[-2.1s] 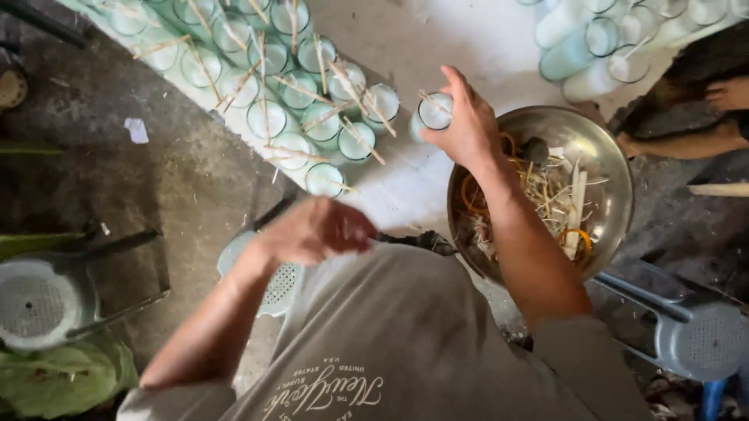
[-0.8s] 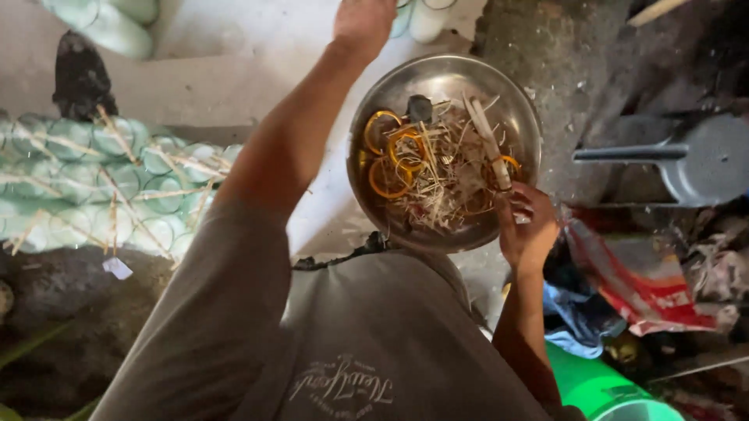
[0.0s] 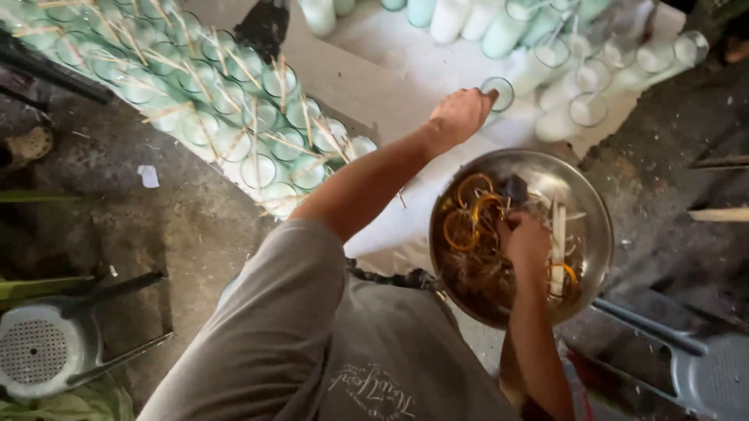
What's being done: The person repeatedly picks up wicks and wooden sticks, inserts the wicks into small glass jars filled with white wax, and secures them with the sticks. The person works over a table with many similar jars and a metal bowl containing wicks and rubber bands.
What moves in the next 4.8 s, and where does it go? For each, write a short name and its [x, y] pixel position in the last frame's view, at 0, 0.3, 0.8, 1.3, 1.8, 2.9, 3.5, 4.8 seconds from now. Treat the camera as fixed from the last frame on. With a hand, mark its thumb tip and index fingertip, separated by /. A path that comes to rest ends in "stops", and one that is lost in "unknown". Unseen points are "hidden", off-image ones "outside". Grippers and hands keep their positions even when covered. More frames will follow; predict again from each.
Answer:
left hand: [486, 103]/[487, 103] [384, 14]/[384, 25] [360, 23]/[366, 13] [435, 124]/[448, 117] [452, 260]/[457, 242] [450, 261]/[453, 254] [485, 232]/[484, 222] [477, 260]/[480, 249]
right hand: [500, 221]/[510, 218] [519, 227]/[521, 219] [529, 224]/[535, 223] [539, 205]/[548, 195] [538, 245]/[543, 240] [494, 254]/[500, 245] [514, 273]/[516, 265] [492, 307]/[497, 306]

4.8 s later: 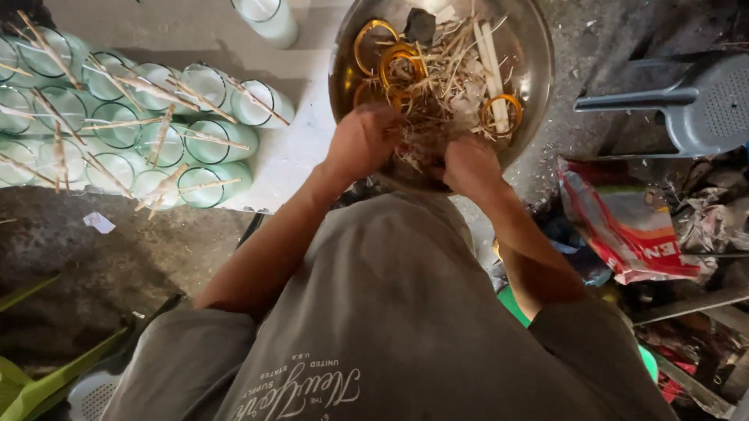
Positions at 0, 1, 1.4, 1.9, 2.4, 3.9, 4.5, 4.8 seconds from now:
whitish wax glass jar: [266, 16] [266, 16] [266, 16] [266, 16] [266, 16] [266, 16] [262, 11] [302, 135]
short wooden stick: hidden hidden hidden [371, 61] outside outside outside [255, 65]
left hand: [400, 134]/[399, 120] [428, 114]/[422, 130] [394, 99]/[392, 102] [359, 53]/[354, 40] outside outside/[225, 2] outside/[105, 39] [47, 88]/[55, 120]
right hand: [451, 170]/[457, 167] [432, 119]/[420, 92] [457, 133]/[476, 80] [387, 72]/[375, 65] [298, 3]/outside outside [269, 25]/[274, 25] [303, 148]/[307, 149]

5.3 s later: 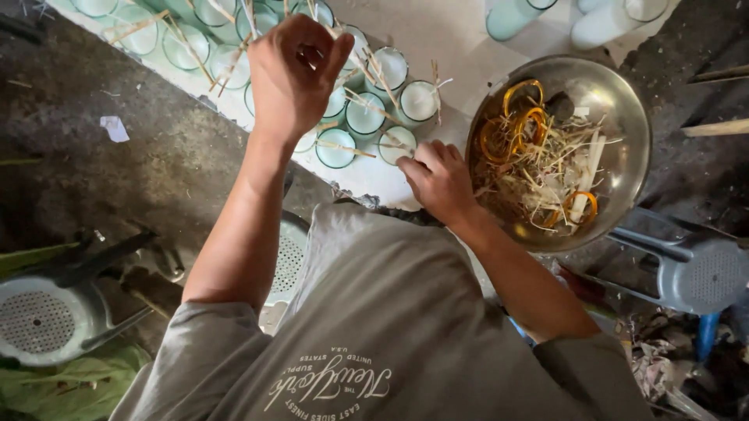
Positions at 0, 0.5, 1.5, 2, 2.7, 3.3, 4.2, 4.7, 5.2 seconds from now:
thin wooden stick: [437, 94] [430, 103] [423, 101] stops
split wooden stick: hidden hidden hidden hidden [632, 170] [616, 150] [575, 117] [572, 165] [566, 111]
left hand: [351, 39]/[332, 58] [412, 66]/[415, 61] [400, 79]/[408, 89] [412, 83]/[422, 87] [589, 148]/[604, 151] [626, 157]/[624, 155] [571, 104]/[579, 94] outside outside
right hand: [410, 160]/[403, 163] [435, 115]/[440, 107] [426, 87]/[431, 97] [558, 133]/[569, 118] [637, 178]/[638, 171] [614, 164]/[629, 146] [578, 136]/[578, 120] [566, 152]/[565, 142] [566, 121]/[568, 112]

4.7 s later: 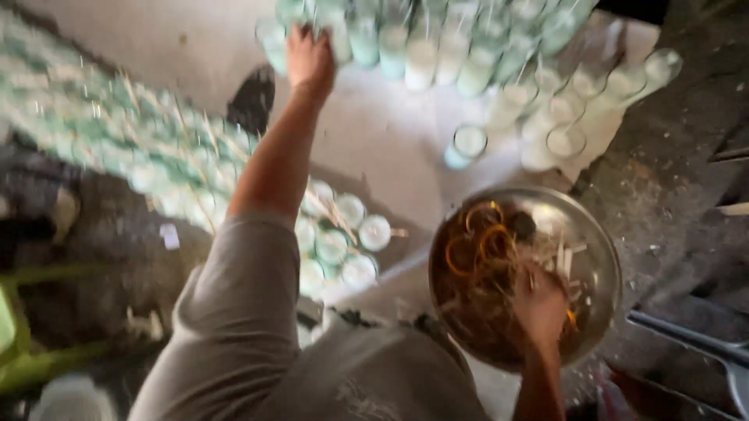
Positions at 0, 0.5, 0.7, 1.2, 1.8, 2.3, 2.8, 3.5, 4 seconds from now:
pale green wax glass jar: [307, 44] [379, 126] [412, 168] [411, 180] stops
split wooden stick: [530, 277] [508, 231] [487, 208] [456, 181] [405, 164] [419, 160] [402, 163] stops
left hand: [324, 43]/[328, 32] [379, 135]/[377, 143] [410, 183]/[400, 185] [424, 168]/[417, 171] [390, 159]/[381, 160] [409, 162]/[411, 162] [394, 160]/[403, 165] [392, 161]/[392, 169] [385, 163]/[397, 167]
right hand: [522, 265]/[522, 255] [509, 240]/[510, 233] [487, 219]/[482, 210] [461, 194]/[455, 188] [414, 174]/[410, 172] [401, 163]/[414, 160] [400, 160]/[399, 162] [393, 165]/[391, 167] [402, 166]/[402, 169]

